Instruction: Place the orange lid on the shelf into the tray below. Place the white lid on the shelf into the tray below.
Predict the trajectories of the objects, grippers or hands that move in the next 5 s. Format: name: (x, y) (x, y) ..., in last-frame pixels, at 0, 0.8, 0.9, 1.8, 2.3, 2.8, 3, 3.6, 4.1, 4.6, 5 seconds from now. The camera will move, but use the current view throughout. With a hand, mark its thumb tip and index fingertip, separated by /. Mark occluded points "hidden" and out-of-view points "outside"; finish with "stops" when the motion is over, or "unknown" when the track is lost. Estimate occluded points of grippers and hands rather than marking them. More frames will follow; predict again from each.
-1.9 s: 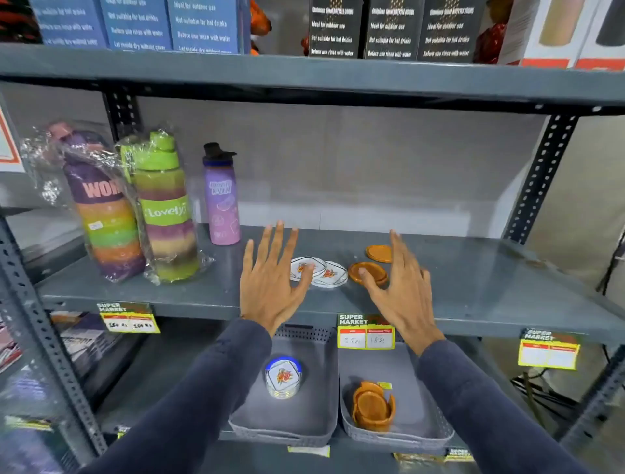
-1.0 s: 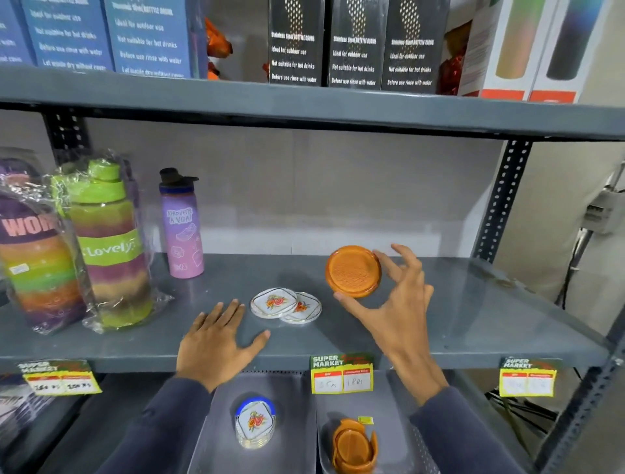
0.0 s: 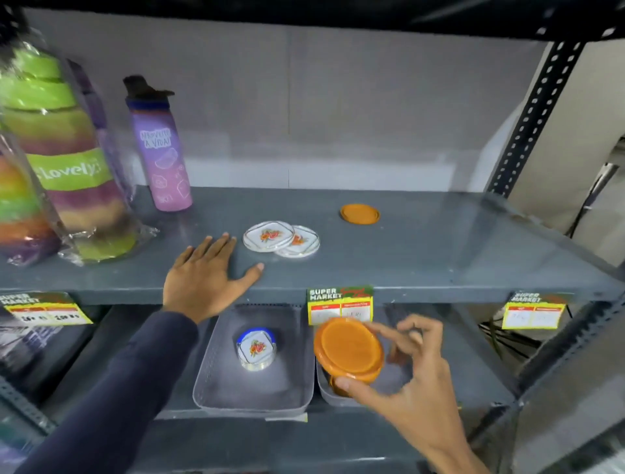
round orange lid: (349, 350) (350, 366) (351, 367) (345, 371) stops
white floral lid: (269, 236) (269, 236) (269, 236) (269, 236) (264, 235) (269, 203) (277, 169) (258, 284) (245, 363) (245, 360) (251, 355)
left hand: (260, 266)/(232, 235) (259, 267)/(232, 239) (259, 268)/(232, 239) (260, 267)/(233, 236) (256, 265)/(231, 234) (252, 263)/(233, 234) (249, 260)/(234, 234) stops
right hand: (337, 394)/(392, 334) (338, 379)/(366, 355) (338, 378)/(366, 353) (340, 317)/(367, 292) (242, 251)/(283, 196) (242, 234)/(295, 162) (240, 222)/(318, 128) (229, 349)/(294, 256) (229, 389)/(248, 352) (232, 374)/(245, 356) (240, 375)/(251, 351)

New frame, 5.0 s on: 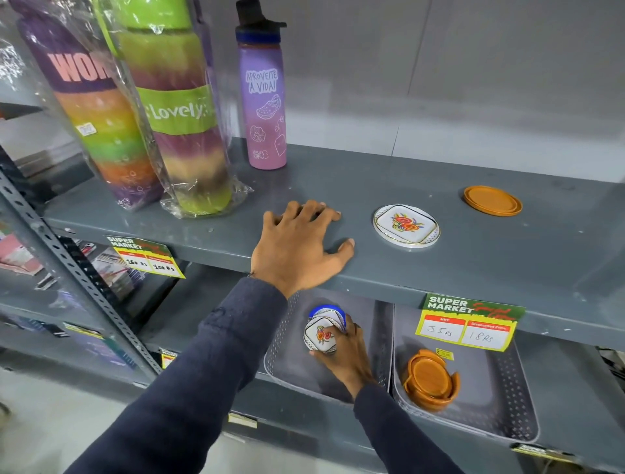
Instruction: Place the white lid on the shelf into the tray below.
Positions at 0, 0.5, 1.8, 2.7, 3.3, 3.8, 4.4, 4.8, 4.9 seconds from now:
white floral lid: (406, 226) (406, 226) (408, 216) (448, 235) (321, 352) (318, 338) (324, 331) stops
right hand: (311, 351)/(323, 328) (320, 345)/(330, 319) (376, 223)/(449, 180) (386, 291)/(518, 202) (304, 372)/(328, 349) (304, 349)/(324, 334) (315, 349)/(329, 326) stops

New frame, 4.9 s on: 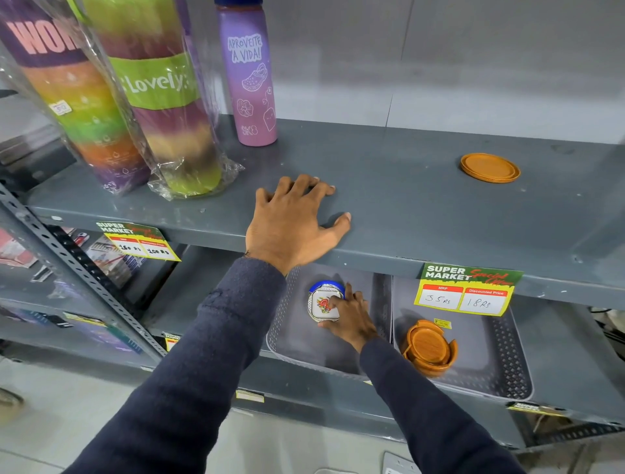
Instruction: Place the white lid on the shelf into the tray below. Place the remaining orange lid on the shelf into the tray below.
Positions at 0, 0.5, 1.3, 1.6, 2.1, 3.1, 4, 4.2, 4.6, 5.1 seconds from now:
round orange lid: (490, 168) (490, 168) (490, 168) (490, 168) (490, 168) (548, 83) outside outside (580, 291) (459, 353)
right hand: (320, 326)/(331, 304) (315, 326)/(325, 305) (313, 314)/(325, 297) (311, 303)/(324, 282) (442, 163)/(490, 115) (474, 121)/(585, 33) (516, 208)/outside (533, 232)/outside (513, 325)/(582, 247) (437, 372)/(467, 336)

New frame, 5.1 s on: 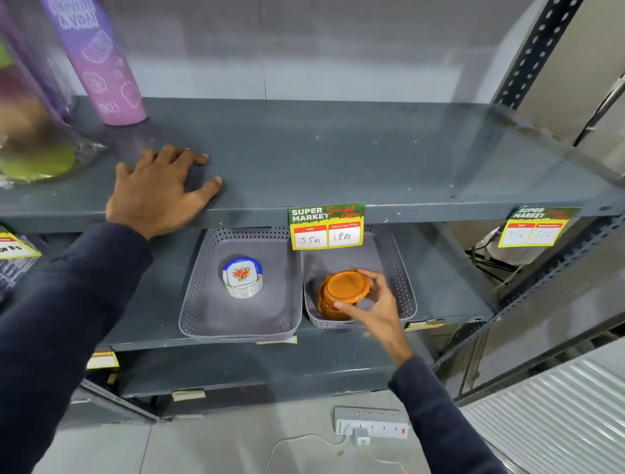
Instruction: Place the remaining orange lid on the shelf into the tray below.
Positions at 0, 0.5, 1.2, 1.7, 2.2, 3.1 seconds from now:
round orange lid: (347, 287) (340, 288) (337, 291) (333, 289) stops
right hand: (335, 309)/(356, 274) (324, 305)/(346, 276) (325, 306)/(347, 282) (320, 308)/(344, 272) (296, 275)/(312, 253) (240, 308)/(243, 264)

